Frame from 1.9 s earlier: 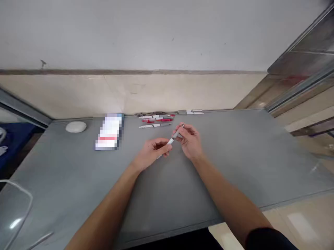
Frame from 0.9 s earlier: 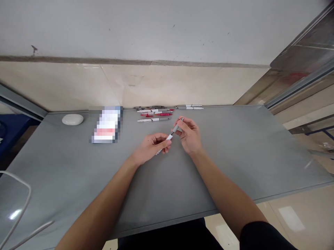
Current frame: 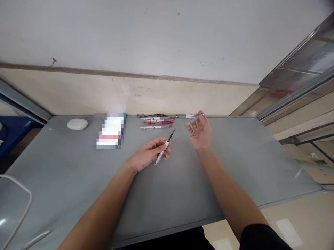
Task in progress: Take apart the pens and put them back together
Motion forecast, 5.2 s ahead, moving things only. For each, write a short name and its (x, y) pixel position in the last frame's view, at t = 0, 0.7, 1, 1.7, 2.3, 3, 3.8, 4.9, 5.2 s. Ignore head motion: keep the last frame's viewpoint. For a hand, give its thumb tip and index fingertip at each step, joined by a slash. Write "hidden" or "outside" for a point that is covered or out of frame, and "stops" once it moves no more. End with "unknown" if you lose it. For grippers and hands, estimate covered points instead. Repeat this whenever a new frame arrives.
gray pen grip section: (194, 120) (178, 125) stops
black ink refill: (171, 136) (163, 131) (163, 131) (164, 131) (164, 131) (165, 131) (170, 133) (178, 136) (187, 127)
left hand: (168, 146)/(170, 142) (164, 140)/(166, 136) (164, 141)/(165, 137) (165, 141)/(166, 137) (165, 140)/(167, 137) (166, 141)/(168, 137) (169, 144)/(170, 140) (170, 145)/(173, 145) (165, 141)/(168, 141)
right hand: (200, 117)/(198, 113) (178, 124)/(174, 124) (179, 125)/(176, 124) (181, 123)/(176, 123) (182, 127)/(178, 126) (182, 126)/(178, 125) (176, 137)/(175, 133) (183, 129)/(184, 127) (196, 117)/(195, 114)

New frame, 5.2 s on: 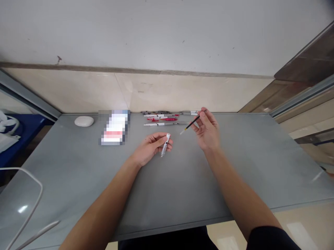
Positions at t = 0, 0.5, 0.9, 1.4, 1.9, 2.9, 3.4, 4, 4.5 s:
white pen barrel: (165, 145) (162, 140) stops
black ink refill: (191, 124) (184, 140) (185, 138) (182, 139) (184, 140) (183, 142) (183, 141) (184, 141) (182, 144)
left hand: (168, 138)/(171, 138) (161, 132)/(163, 129) (163, 133)/(164, 128) (164, 135)/(163, 131) (164, 135)/(161, 130) (165, 136)/(164, 132) (165, 136)/(166, 130) stops
right hand: (201, 114)/(200, 110) (189, 129)/(187, 127) (189, 128)/(188, 125) (186, 130)/(186, 128) (189, 131)/(190, 130) (187, 132)/(187, 131) (187, 131)/(185, 130) (188, 132)/(185, 130) (186, 134)/(181, 134)

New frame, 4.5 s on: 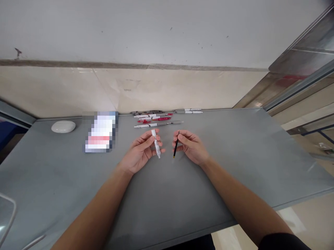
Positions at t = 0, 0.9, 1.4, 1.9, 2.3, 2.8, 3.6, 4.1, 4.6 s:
black ink refill: (176, 147) (177, 141) (178, 140) (175, 141) (175, 145) (174, 145) (176, 148) (178, 143) (176, 145)
left hand: (155, 137)/(159, 131) (155, 138)/(154, 132) (159, 142)/(160, 137) (159, 140)/(158, 138) (159, 139)/(155, 134) (159, 136)/(152, 133) (154, 135)/(154, 129) (157, 139)/(159, 132) (160, 137)/(162, 132)
right hand: (179, 136)/(175, 136) (181, 131)/(182, 131) (183, 130)/(184, 129) (180, 132)/(177, 130) (177, 137)/(178, 135) (177, 134)/(179, 133) (180, 135)/(177, 135) (182, 131)/(179, 129) (179, 134)/(176, 132)

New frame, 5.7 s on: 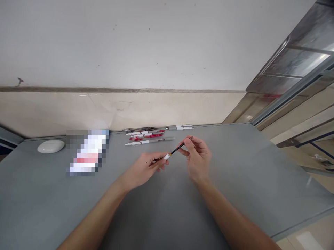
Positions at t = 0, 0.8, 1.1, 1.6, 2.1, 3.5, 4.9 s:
white pen barrel: (162, 160) (156, 160) (149, 156) (142, 159) (145, 159) (147, 158) (153, 157)
gray pen grip section: (167, 140) (167, 140) (167, 140) (167, 140) (164, 138) (174, 145) (182, 138)
black ink refill: (177, 149) (166, 151) (154, 143) (143, 140) (145, 141) (157, 143) (165, 150)
left hand: (167, 161)/(171, 163) (160, 160)/(161, 169) (153, 155)/(156, 155) (144, 152)/(148, 149) (147, 152)/(149, 149) (155, 153)/(156, 157) (158, 159)/(160, 161)
right hand: (187, 140)/(187, 140) (171, 145)/(173, 145) (164, 144)/(164, 138) (168, 142)/(162, 140) (172, 137)/(166, 139) (176, 142)/(177, 138) (186, 136)/(188, 133)

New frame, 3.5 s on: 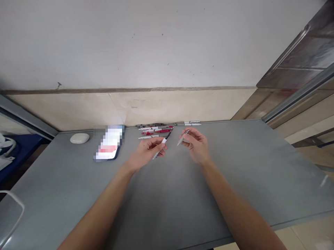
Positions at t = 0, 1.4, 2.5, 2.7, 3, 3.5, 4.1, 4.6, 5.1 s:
white pen barrel: (159, 149) (164, 148) (165, 149) (165, 149) (165, 149) (165, 150) (167, 149) (165, 153) (164, 152)
gray pen grip section: (183, 138) (190, 132) (190, 132) (190, 132) (191, 132) (190, 133) (180, 139) (179, 140) (179, 141)
black ink refill: (168, 135) (175, 142) (175, 142) (175, 142) (175, 143) (175, 143) hidden hidden hidden
left hand: (167, 144)/(167, 148) (169, 149)/(170, 152) (170, 150)/(172, 151) (170, 150)/(172, 151) (169, 150)/(171, 153) (170, 150)/(171, 153) (172, 149)/(170, 156) (172, 150)/(171, 158) (171, 149)/(170, 159)
right hand: (184, 135)/(186, 132) (194, 130)/(196, 127) (194, 130)/(196, 127) (194, 131)/(196, 127) (193, 131)/(195, 128) (193, 132)/(195, 128) (184, 136)/(186, 133) (182, 138)/(184, 134) (183, 138)/(185, 136)

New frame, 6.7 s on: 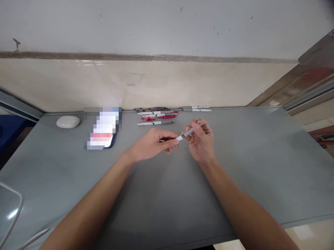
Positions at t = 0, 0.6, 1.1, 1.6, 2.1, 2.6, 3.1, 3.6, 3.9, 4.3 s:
white pen barrel: (174, 142) (173, 143) (170, 146) (174, 141) (171, 144) (176, 139) (170, 145) (172, 141) (170, 142) (171, 149)
left hand: (179, 142)/(178, 148) (179, 143)/(177, 150) (179, 143)/(176, 155) (179, 141)/(176, 150) (179, 142)/(177, 153) (182, 138)/(176, 149) (179, 140)/(177, 152) (178, 140)/(174, 151) (178, 140)/(174, 152) (181, 144)/(180, 154)

